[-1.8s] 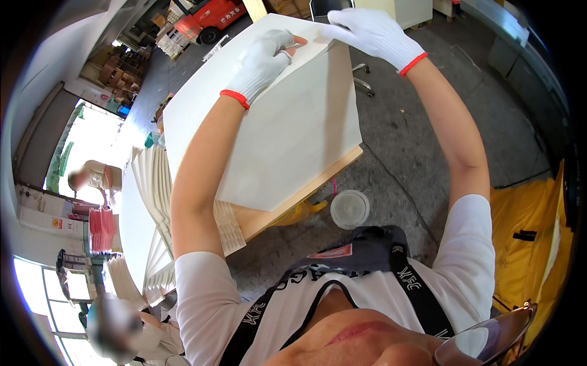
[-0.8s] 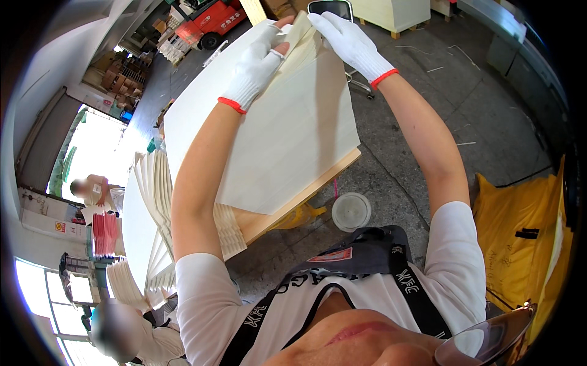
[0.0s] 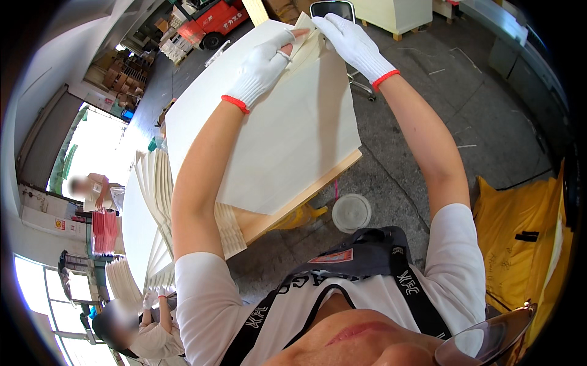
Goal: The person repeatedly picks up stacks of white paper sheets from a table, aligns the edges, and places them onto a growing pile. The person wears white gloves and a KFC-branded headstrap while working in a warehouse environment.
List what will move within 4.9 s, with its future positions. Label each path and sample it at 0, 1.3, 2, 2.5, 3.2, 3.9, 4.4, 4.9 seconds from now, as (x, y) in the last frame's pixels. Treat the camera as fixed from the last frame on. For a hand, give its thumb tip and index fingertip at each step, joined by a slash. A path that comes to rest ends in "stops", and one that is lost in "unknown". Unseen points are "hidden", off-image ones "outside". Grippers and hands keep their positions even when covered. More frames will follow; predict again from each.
left hand: (296, 49)/(297, 43) (302, 63)/(302, 43) (295, 54)/(301, 40) (301, 54)/(299, 41) (299, 51)/(302, 39) (300, 51)/(304, 41) (305, 60)/(306, 44) (300, 62)/(303, 42)
right hand: (318, 21)/(324, 30) (323, 22)/(328, 28) (312, 23)/(321, 34) (320, 22)/(326, 37) (319, 24)/(328, 36) (321, 26)/(325, 35) (321, 25)/(327, 35) (322, 48)/(340, 47)

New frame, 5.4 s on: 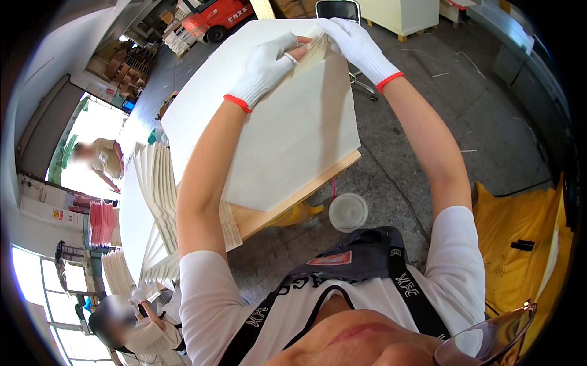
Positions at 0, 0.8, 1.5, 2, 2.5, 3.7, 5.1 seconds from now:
right hand: (321, 23)/(320, 33) (323, 25)/(325, 33) (325, 25)/(330, 37) (323, 27)/(332, 39) (330, 39)/(344, 45) (323, 26)/(324, 32) (321, 28)/(330, 39)

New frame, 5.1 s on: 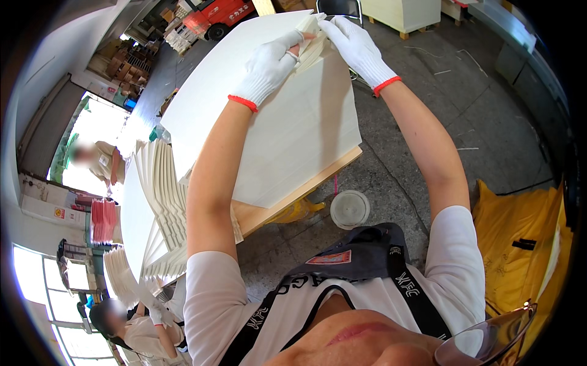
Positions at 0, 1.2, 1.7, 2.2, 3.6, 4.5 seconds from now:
fanned bundle of white paper sheets: (221, 76) (211, 93) (222, 83) (289, 106) (124, 235) (130, 209)
left hand: (300, 48)/(307, 42) (291, 62)/(289, 46) (261, 148)/(257, 133) (221, 158)/(236, 149) (134, 249)/(135, 242) (253, 234)/(256, 214)
right hand: (322, 24)/(331, 34) (292, 21)/(283, 32) (259, 65)/(256, 64) (392, 67)/(379, 70) (141, 210)/(149, 213) (314, 182)/(317, 193)

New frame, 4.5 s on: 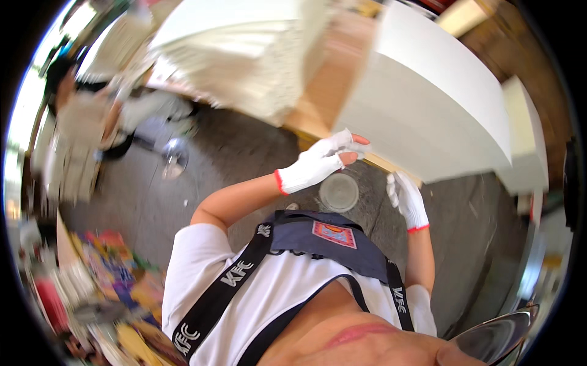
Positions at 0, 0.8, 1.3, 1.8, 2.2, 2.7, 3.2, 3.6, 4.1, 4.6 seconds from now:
fanned bundle of white paper sheets: (448, 64) (449, 57) (455, 62) stops
left hand: (355, 155)/(364, 142) (487, 114)/(490, 117) (497, 126)/(502, 126) (499, 129)/(505, 123) (496, 134)/(498, 126) (495, 132)/(497, 126) (500, 130)/(502, 129) (495, 137)/(495, 126) (491, 133)/(506, 134) (495, 128)/(500, 125)
right hand: (399, 171)/(390, 178) (503, 143)/(505, 155) (524, 139)/(509, 143) (523, 145)/(510, 143) (522, 145)/(510, 144) (520, 144)/(508, 146) (520, 144)/(508, 145) (520, 144)/(508, 145) (509, 150)/(502, 161) (512, 140)/(508, 145)

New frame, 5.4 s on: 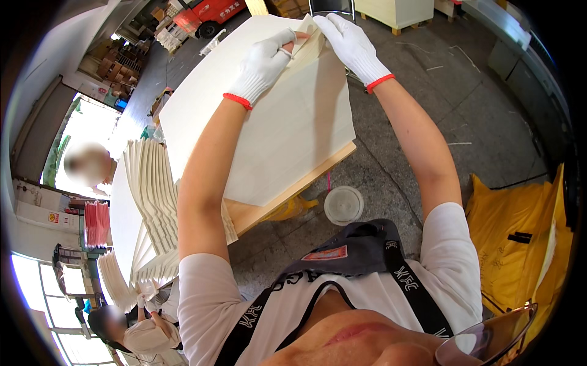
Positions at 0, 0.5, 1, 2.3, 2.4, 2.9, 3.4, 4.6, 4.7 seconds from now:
right hand: (319, 20)/(328, 34) (319, 20)/(328, 35) (319, 20)/(329, 35) (318, 48)/(339, 46) (319, 43)/(334, 38) (319, 21)/(323, 34) (319, 23)/(322, 30) (319, 25)/(327, 35) (319, 25)/(328, 35)

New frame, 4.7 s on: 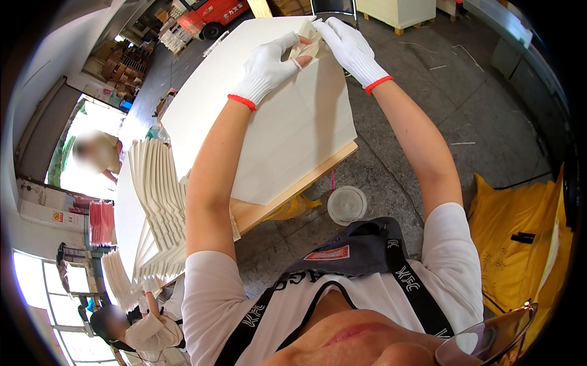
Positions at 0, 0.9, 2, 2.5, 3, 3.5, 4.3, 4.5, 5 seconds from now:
fanned bundle of white paper sheets: (219, 80) (218, 81) (217, 82) (219, 79) (218, 80) (220, 78) (216, 87) (228, 95) (251, 109)
left hand: (307, 57)/(305, 44) (299, 52)/(299, 41) (304, 58)/(302, 47) (298, 53)/(301, 46) (298, 53)/(300, 45) (305, 59)/(309, 43) (255, 145)/(254, 138) (249, 154)/(253, 139) (210, 175)/(206, 157)
right hand: (318, 25)/(327, 35) (318, 45)/(334, 40) (319, 25)/(322, 32) (319, 26)/(326, 36) (316, 26)/(327, 38) (319, 26)/(330, 35) (264, 60)/(261, 56) (299, 46)/(296, 44) (369, 42)/(356, 44)

